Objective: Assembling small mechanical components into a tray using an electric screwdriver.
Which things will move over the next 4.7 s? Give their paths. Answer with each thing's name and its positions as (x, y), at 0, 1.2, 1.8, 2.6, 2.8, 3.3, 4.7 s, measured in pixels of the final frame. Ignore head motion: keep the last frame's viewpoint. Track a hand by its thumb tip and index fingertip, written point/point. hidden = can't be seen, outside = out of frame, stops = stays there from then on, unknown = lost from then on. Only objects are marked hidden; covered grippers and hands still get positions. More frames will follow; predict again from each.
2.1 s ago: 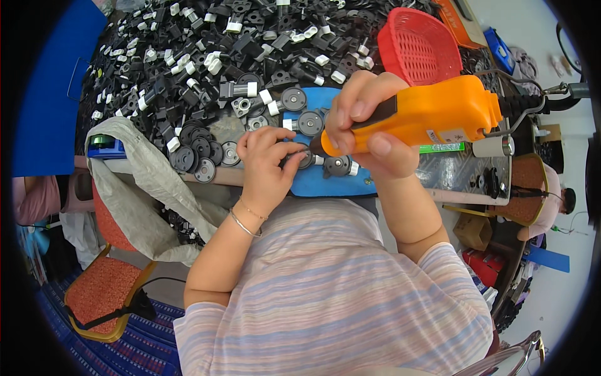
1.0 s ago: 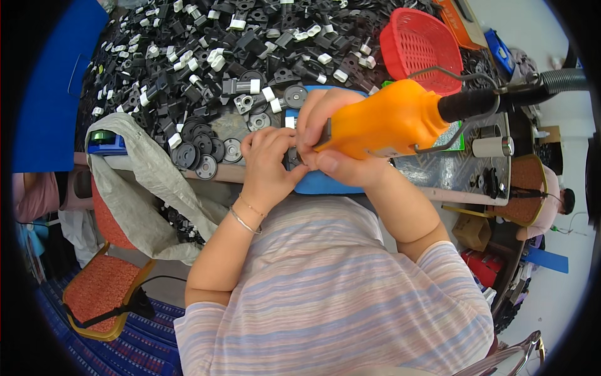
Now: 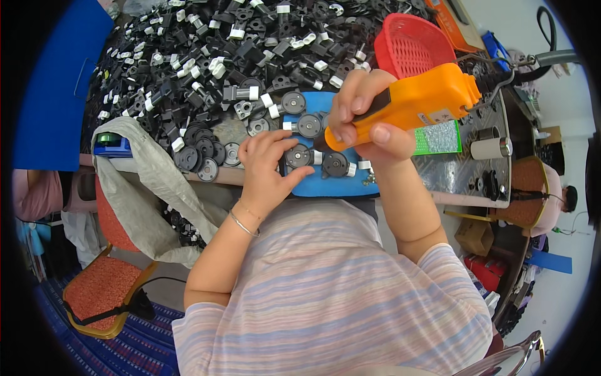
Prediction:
orange electric screwdriver: (411, 105) (437, 114) (441, 120) (454, 139) (457, 144) (435, 141) (479, 140)
left hand: (309, 170)/(296, 147) (299, 156)/(300, 153) (303, 159)/(298, 153) (314, 162)/(311, 158) (327, 169)/(324, 154) (332, 179)/(330, 150) (332, 180)/(330, 152)
right hand: (379, 135)/(359, 107) (418, 135)/(398, 105) (421, 143)/(401, 112) (427, 164)/(409, 129) (424, 168)/(409, 134) (382, 163)/(382, 136) (459, 127)/(466, 119)

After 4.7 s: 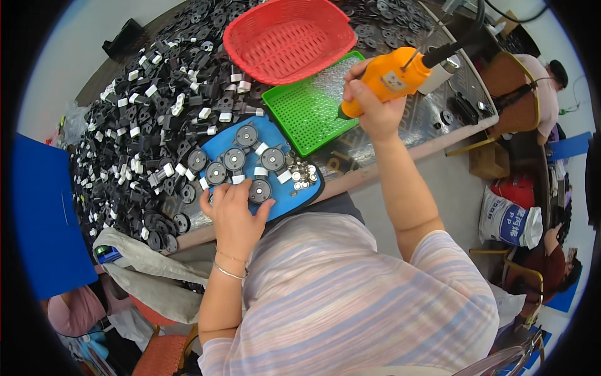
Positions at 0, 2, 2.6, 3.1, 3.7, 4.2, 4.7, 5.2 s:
orange electric screwdriver: (388, 79) (308, 142) (274, 149) (380, 68) (375, 71) (373, 71) (375, 69) (257, 86)
left hand: (269, 204)/(251, 182) (278, 200)/(259, 177) (278, 197)/(261, 178) (278, 202)/(259, 179) (277, 202)/(255, 178) (279, 201)/(257, 178) (279, 202)/(258, 176) (250, 166)/(232, 147)
right hand: (351, 82)/(357, 68) (250, 199)/(249, 176) (245, 208)/(239, 182) (343, 78)/(345, 64) (338, 80)/(342, 67) (337, 80)/(340, 67) (342, 77)/(345, 65) (219, 119)/(219, 99)

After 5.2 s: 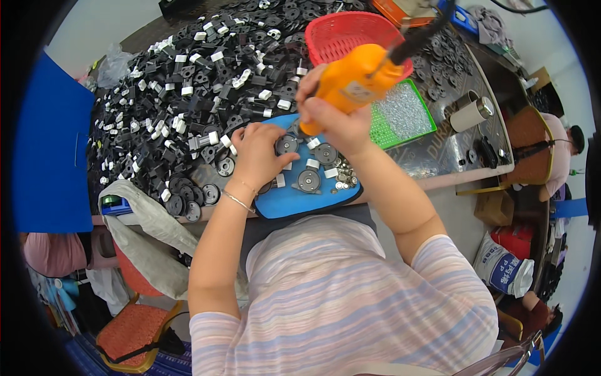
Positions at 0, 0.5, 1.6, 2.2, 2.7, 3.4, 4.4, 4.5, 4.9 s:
orange electric screwdriver: (351, 85) (307, 80) (354, 84) (430, 90) (426, 86) (361, 100) (437, 89) (441, 93) (420, 86)
left hand: (295, 157)/(282, 133) (297, 159)/(282, 140) (296, 159)/(283, 136) (289, 166)/(280, 138) (291, 167)/(281, 140) (294, 166)/(285, 140) (292, 164)/(282, 138) (298, 163)/(289, 135) (321, 173)/(316, 145)
right hand: (309, 101)/(311, 83) (270, 103)/(274, 88) (321, 109)/(315, 92) (400, 84)/(408, 76) (396, 81)/(404, 74) (315, 122)/(317, 102) (402, 89)/(403, 75) (410, 87)/(414, 77) (392, 84)/(398, 74)

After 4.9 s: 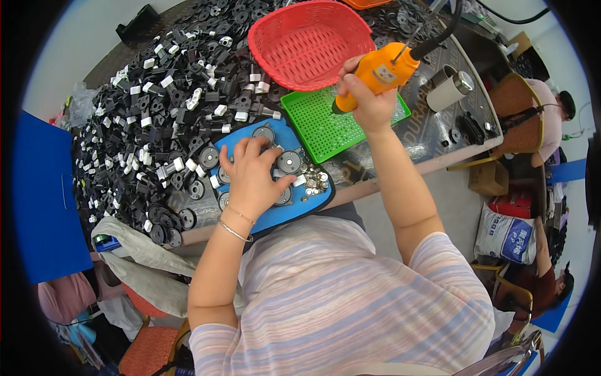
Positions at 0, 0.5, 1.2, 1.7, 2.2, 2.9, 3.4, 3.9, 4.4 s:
orange electric screwdriver: (380, 73) (379, 71) (336, 111) (305, 119) (389, 74) (382, 76) (382, 76) (408, 85) (341, 121)
right hand: (347, 77)/(353, 63) (344, 77)/(350, 66) (285, 141)/(286, 118) (264, 156)/(265, 131) (351, 83)/(355, 68) (347, 82)/(352, 70) (347, 81)/(353, 70) (369, 91)/(365, 74) (297, 151)/(298, 129)

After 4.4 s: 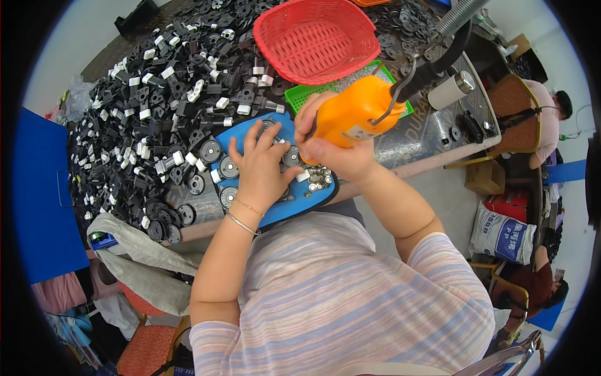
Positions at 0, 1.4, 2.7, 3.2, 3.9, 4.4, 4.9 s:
orange electric screwdriver: (352, 115) (391, 73) (296, 77) (288, 80) (402, 73) (401, 72) (407, 73)
right hand: (307, 143)/(308, 121) (356, 76)/(362, 64) (256, 107)/(258, 83) (254, 121)/(252, 95) (370, 73)/(373, 62) stops

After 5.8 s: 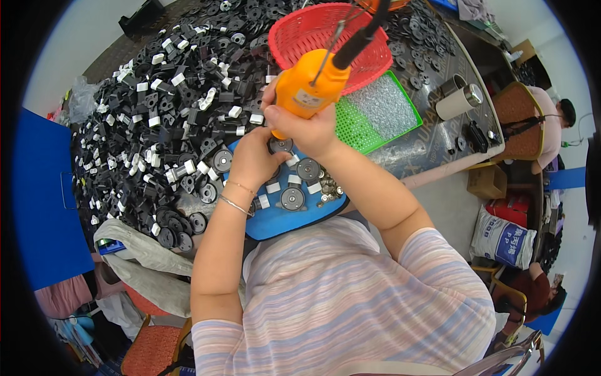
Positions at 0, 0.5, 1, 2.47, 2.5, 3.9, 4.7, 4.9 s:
orange electric screwdriver: (310, 86) (340, 84) (364, 94) (309, 75) (330, 71) (400, 111) (412, 116) (415, 115)
left hand: (287, 158)/(278, 136) (280, 151)/(278, 137) (275, 147)/(272, 143) (292, 151)/(272, 135) (291, 151)/(272, 135) (223, 194)/(204, 187) stops
right hand: (266, 111)/(271, 91) (290, 104)/(294, 83) (310, 114)/(309, 89) (264, 116)/(262, 87) (280, 110)/(278, 81) (385, 133)/(380, 108) (401, 143)/(392, 120) (404, 141)/(393, 119)

